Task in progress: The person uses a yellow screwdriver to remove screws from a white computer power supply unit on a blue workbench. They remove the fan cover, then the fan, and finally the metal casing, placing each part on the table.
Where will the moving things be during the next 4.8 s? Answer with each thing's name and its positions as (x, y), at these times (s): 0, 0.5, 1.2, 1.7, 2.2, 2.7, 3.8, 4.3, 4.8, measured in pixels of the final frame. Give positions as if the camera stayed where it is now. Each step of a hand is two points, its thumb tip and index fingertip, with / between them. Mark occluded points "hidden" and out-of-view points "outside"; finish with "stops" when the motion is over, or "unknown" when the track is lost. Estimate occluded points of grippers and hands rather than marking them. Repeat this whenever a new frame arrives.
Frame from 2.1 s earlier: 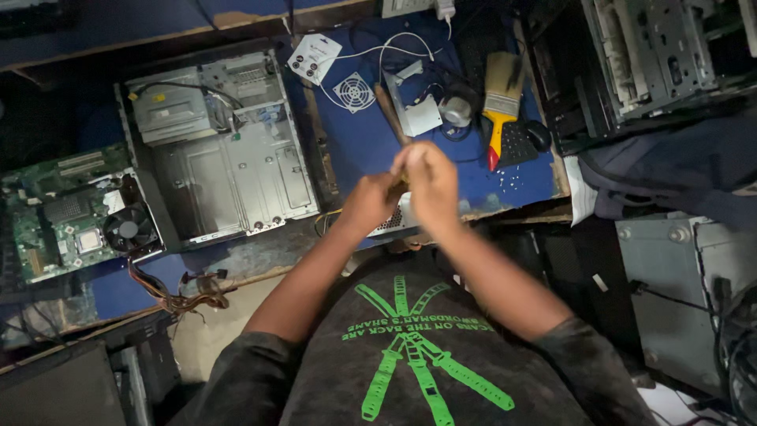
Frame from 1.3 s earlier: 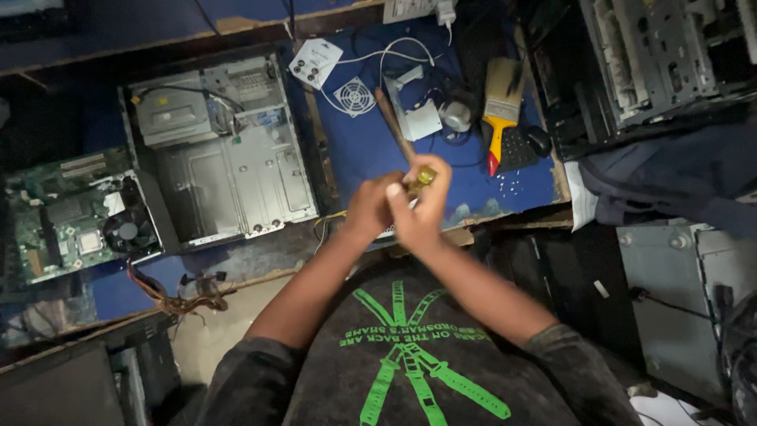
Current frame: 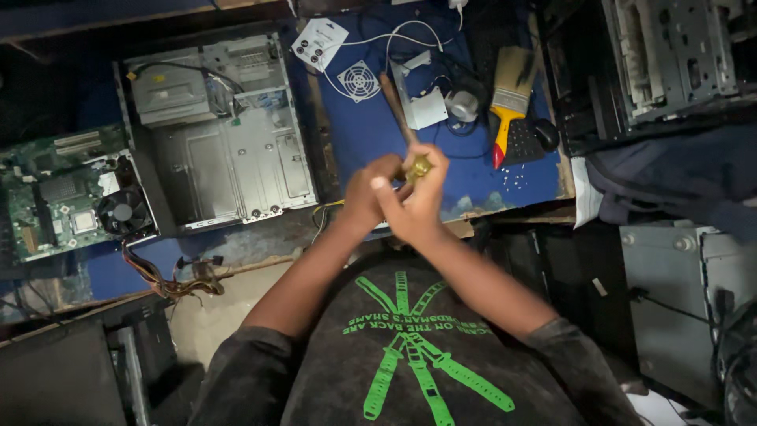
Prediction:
yellow screwdriver: (416, 169) (418, 158) (414, 151) (403, 169) (393, 177) (385, 183) (315, 233) (310, 229) (358, 194)
small silver screw: hidden hidden hidden hidden hidden hidden (414, 174) (488, 178) hidden
left hand: (410, 185)/(398, 174) (410, 185)/(406, 162) (405, 178)/(404, 165) (407, 184)/(397, 171) (404, 198)/(411, 184) (402, 191)/(388, 183) (356, 229)/(344, 224) (357, 228)/(346, 224) (370, 213)/(366, 194)
right hand: (383, 181)/(415, 154) (410, 163)/(411, 156) (401, 163)/(405, 145) (416, 142)/(403, 150) (398, 178)/(419, 200) (407, 179)/(403, 168) (415, 175)/(416, 169) (487, 173)/(493, 169) (375, 217)/(361, 163)

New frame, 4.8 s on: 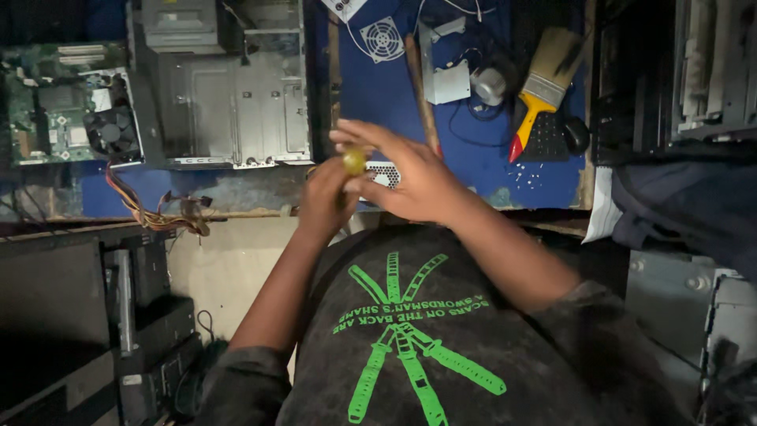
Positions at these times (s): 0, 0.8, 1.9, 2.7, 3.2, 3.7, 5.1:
yellow screwdriver: (354, 162) (371, 141) (384, 151) (389, 122) (380, 148) (381, 133) (377, 154)
left hand: (362, 184)/(362, 164) (371, 158)/(366, 146) (380, 201)/(361, 155) (386, 171)/(378, 140) (376, 164)/(367, 150) (373, 160)/(376, 143) (373, 170)/(375, 158)
right hand: (357, 187)/(352, 125) (358, 154)/(352, 117) (367, 151)/(369, 147) (415, 97)/(384, 122) (360, 142)/(368, 156) (351, 130)/(368, 117) (330, 160)/(363, 145)

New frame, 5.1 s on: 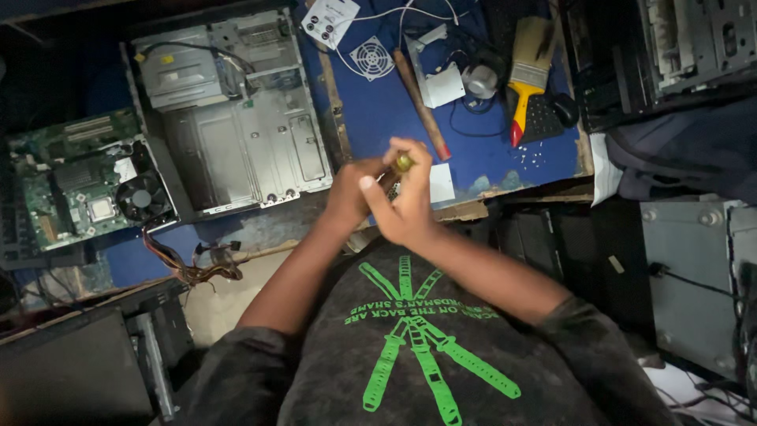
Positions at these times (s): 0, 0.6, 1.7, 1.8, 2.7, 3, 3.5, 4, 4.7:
yellow screwdriver: (402, 163) (402, 152) (413, 153) (407, 154) (401, 156) (401, 153) (375, 191) (397, 159) (406, 162)
right hand: (373, 178)/(396, 158) (379, 152)/(382, 157) (430, 127)/(429, 167) (414, 115)/(412, 167) (383, 151)/(384, 154) (382, 166)/(396, 177) (346, 201)/(367, 193) (375, 179)/(394, 156) (394, 165)/(395, 170)

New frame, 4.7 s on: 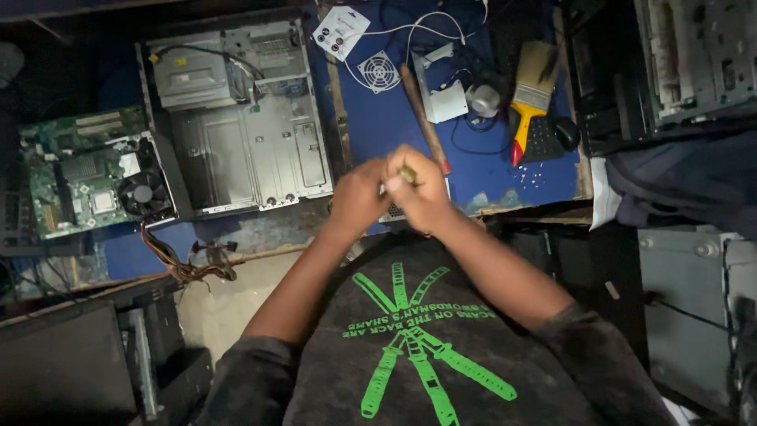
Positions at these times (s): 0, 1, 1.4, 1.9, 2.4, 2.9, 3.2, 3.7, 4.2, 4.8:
yellow screwdriver: (405, 175) (342, 204) (311, 227) (317, 231) (332, 227) (388, 205) (385, 205) (387, 208) (390, 217) (400, 222)
small silver screw: hidden hidden hidden (500, 182) (520, 164) hidden hidden hidden hidden hidden
left hand: (394, 186)/(392, 171) (370, 203)/(365, 195) (347, 222)/(342, 214) (362, 229)/(355, 223) (371, 230)/(368, 221) (386, 220)/(386, 203) (383, 222)/(381, 205) (386, 224)/(383, 212) (384, 231)/(383, 216) (389, 237)/(391, 219)
right hand: (390, 177)/(392, 182) (378, 194)/(382, 189) (377, 186)/(379, 182) (499, 176)/(502, 178) (523, 148)/(522, 145) (392, 223)/(376, 186) (394, 223)/(376, 189) (393, 225)/(374, 189) (395, 236)/(376, 201) (391, 229)/(392, 227)

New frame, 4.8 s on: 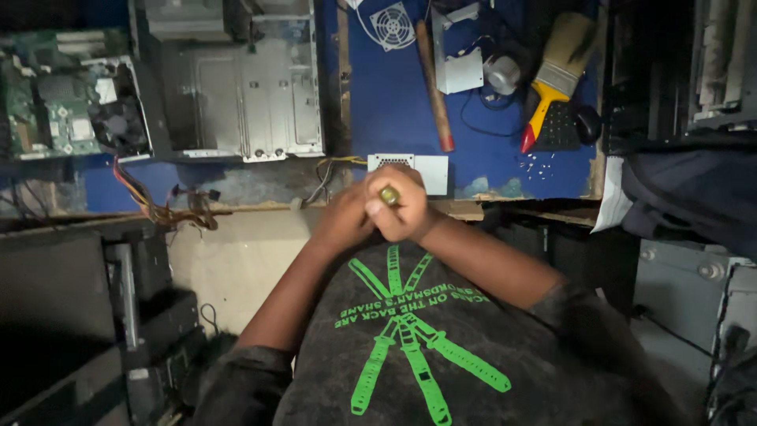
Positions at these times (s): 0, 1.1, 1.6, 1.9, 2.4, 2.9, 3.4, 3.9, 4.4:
yellow screwdriver: (388, 195) (397, 182) (407, 186) (393, 185) (398, 188) (403, 191) (412, 185) (389, 187) (384, 185)
left hand: (378, 210)/(383, 191) (386, 189)/(382, 186) (385, 203)/(392, 187) (383, 193)/(383, 171) (379, 193)/(391, 181) (383, 202)/(384, 197) (391, 199)/(395, 185) (384, 194)/(383, 175) (384, 194)/(384, 169)
right hand: (371, 201)/(375, 199) (394, 149)/(390, 187) (414, 169)/(412, 201) (376, 196)/(380, 182) (382, 174)/(388, 188) (366, 196)/(379, 205) (387, 187)/(404, 206) (357, 190)/(373, 175) (358, 216)/(386, 180)

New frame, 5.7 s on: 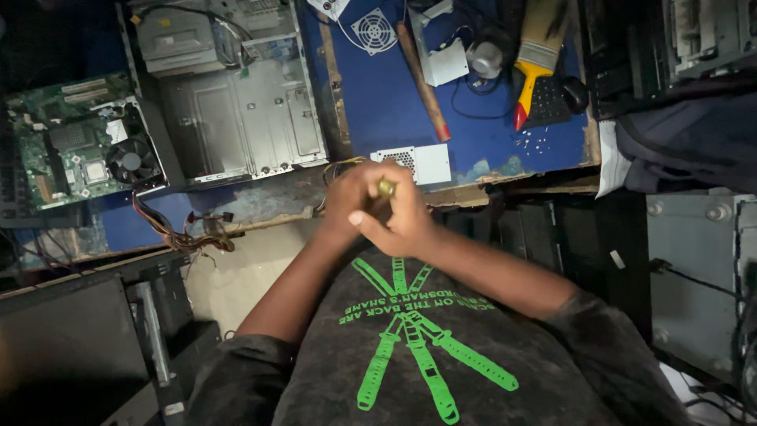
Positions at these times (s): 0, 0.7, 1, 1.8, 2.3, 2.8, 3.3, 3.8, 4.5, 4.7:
yellow screwdriver: (386, 189) (393, 184) (395, 182) (335, 206) (281, 191) (346, 174) (348, 178) (361, 149) (346, 163) (344, 168)
white perforated fan cover: (396, 160) (396, 160) (396, 160) (396, 160) (396, 160) (396, 160) (396, 160) (407, 133) (388, 103) (429, 76)
small silver screw: hidden hidden hidden (384, 186) (429, 165) (525, 156) (527, 153) hidden hidden hidden
left hand: (390, 193)/(388, 171) (394, 203)/(404, 178) (389, 189)/(383, 179) (375, 193)/(356, 203) (336, 196)/(322, 194) (348, 201)/(348, 199) (356, 207)/(347, 197) (380, 205)/(367, 165) (362, 210)/(349, 183) (359, 212)/(346, 188)
right hand: (360, 218)/(376, 190) (383, 190)/(392, 205) (410, 176)/(383, 173) (391, 196)/(387, 185) (433, 170)/(428, 163) (524, 145)/(530, 141) (529, 141)/(533, 136) (409, 198)/(407, 143) (432, 154)/(430, 147) (459, 109)/(453, 110)

